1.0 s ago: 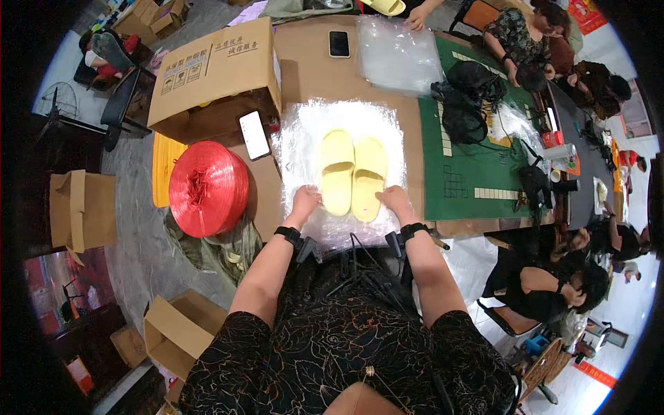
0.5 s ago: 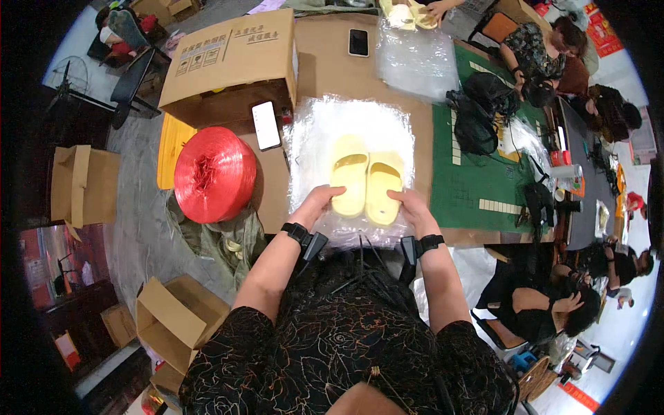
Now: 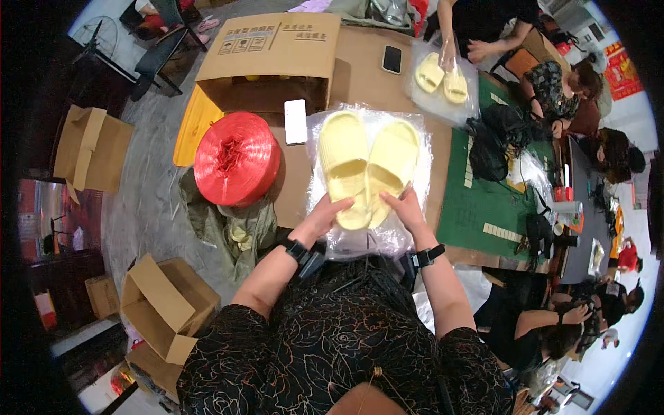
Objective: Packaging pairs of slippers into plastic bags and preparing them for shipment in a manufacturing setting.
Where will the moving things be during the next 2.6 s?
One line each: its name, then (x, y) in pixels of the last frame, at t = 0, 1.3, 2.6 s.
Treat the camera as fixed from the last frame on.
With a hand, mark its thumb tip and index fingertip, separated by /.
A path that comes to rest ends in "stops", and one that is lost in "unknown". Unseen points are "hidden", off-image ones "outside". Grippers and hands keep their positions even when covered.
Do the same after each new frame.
pair of yellow slippers: (367, 168) (233, 228) (264, 256)
clear plastic bag: (367, 192) (348, 223) hidden
left hand: (351, 201)/(354, 188) (220, 224)/(218, 228) (311, 313)/(309, 311)
right hand: (383, 192)/(390, 176) (351, 221)/(366, 202) (468, 252)/(471, 243)

